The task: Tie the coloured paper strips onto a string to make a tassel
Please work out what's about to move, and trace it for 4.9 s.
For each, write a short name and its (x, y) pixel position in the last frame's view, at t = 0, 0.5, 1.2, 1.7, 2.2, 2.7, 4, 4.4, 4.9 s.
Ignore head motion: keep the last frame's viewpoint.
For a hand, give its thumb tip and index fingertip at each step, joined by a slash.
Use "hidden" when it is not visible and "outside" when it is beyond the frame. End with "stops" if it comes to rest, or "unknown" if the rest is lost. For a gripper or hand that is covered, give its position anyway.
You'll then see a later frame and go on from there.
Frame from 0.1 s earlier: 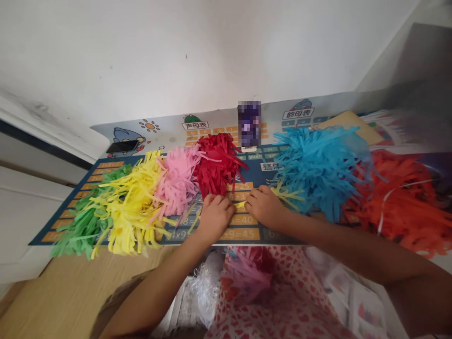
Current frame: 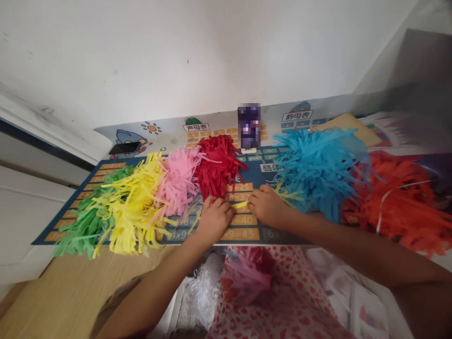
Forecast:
yellow fringed paper strip: (240, 204) (237, 202) (239, 203) (240, 203) (240, 202) (240, 201) (244, 245) (247, 251) (249, 255)
left hand: (232, 211)/(236, 211) (232, 205)/(231, 207) (225, 207)/(226, 208) (227, 204)/(225, 207) (235, 209)/(238, 209) (237, 212)/(240, 210) (235, 222)/(239, 228) (236, 222)/(237, 227) (245, 226)/(245, 233)
right hand: (249, 205)/(251, 208) (241, 203)/(243, 201) (253, 199)/(255, 201) (254, 199)/(255, 200) (248, 202)/(249, 204) (244, 208)/(248, 213) (262, 183)/(257, 185) (279, 156)/(275, 155) (268, 161)/(272, 158)

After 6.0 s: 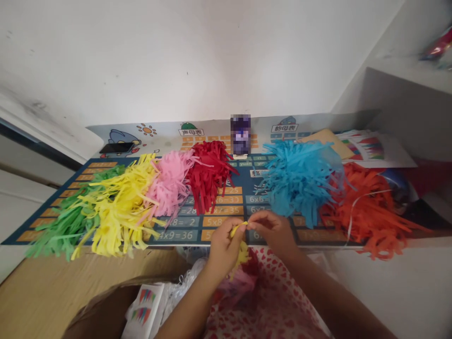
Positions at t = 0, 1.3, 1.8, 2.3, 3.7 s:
yellow fringed paper strip: (241, 247) (236, 238) (239, 255) (247, 244) (252, 252)
left hand: (242, 225)/(245, 228) (239, 226)/(240, 228) (241, 220)/(238, 224) (245, 227)/(248, 229) (258, 232)/(256, 229)

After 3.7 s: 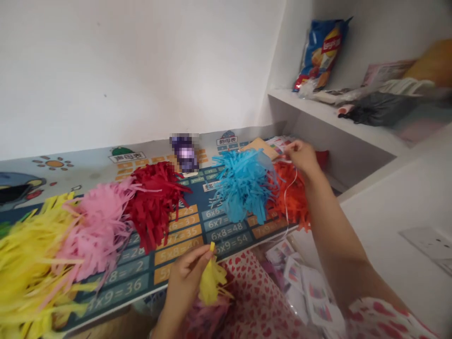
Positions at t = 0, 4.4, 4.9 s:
yellow fringed paper strip: (211, 275) (206, 313) (206, 313)

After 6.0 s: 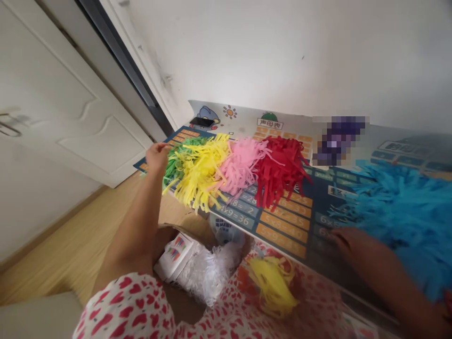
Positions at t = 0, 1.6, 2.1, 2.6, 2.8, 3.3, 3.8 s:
left hand: (168, 148)/(170, 147) (172, 127)/(174, 128) (192, 152)/(188, 150) (185, 146)/(182, 145) (178, 140)/(176, 142) (184, 149)/(182, 152) (182, 140)/(181, 141)
right hand: (332, 239)/(328, 236) (319, 241)/(317, 239) unknown

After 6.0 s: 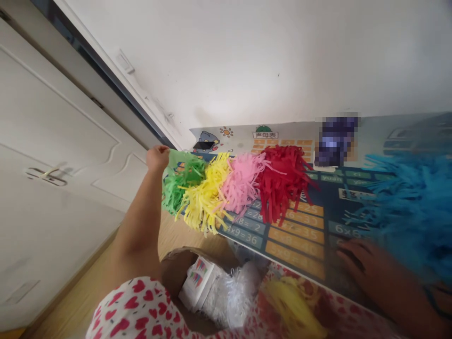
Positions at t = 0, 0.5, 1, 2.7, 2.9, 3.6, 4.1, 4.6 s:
green fringed paper strip: (179, 164) (164, 143) hidden (280, 220) (282, 222) (305, 209) (308, 242) (312, 243)
left hand: (167, 152)/(167, 150) (150, 124)/(146, 126) unknown
right hand: (339, 253)/(338, 248) (341, 252)/(337, 245) (373, 246)/(363, 242) (337, 212)/(330, 212) (331, 218)/(319, 218) (291, 225)/(284, 208) outside/(449, 293) (383, 264)/(387, 245)

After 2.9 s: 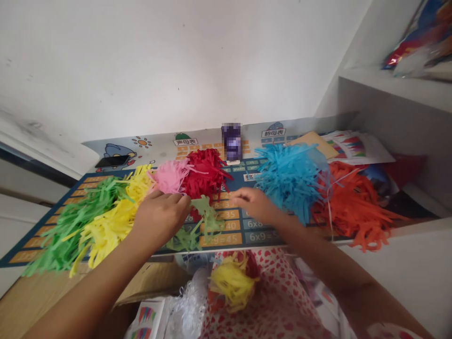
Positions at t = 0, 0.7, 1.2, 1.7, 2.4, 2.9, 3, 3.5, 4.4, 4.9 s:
green fringed paper strip: (199, 217) (216, 199) (230, 226) (232, 224) (235, 218) (235, 219) (235, 219) (238, 215) (233, 214) (234, 213)
left hand: (187, 203)/(181, 209) (203, 219)/(212, 208) (241, 236)/(245, 227) (242, 243)/(246, 229) (220, 220)/(218, 221) (220, 218)/(217, 219) (220, 218)/(217, 219) (223, 226)/(227, 224) (219, 224)/(221, 224) (220, 216)/(218, 221)
right hand: (233, 199)/(229, 202) (210, 217)/(204, 204) (290, 232)/(283, 218) (266, 217)/(267, 205) (246, 212)/(252, 215) (246, 210)/(252, 212) (246, 210)/(252, 212) (250, 202)/(251, 197) (247, 213)/(247, 214) (245, 209)/(250, 211)

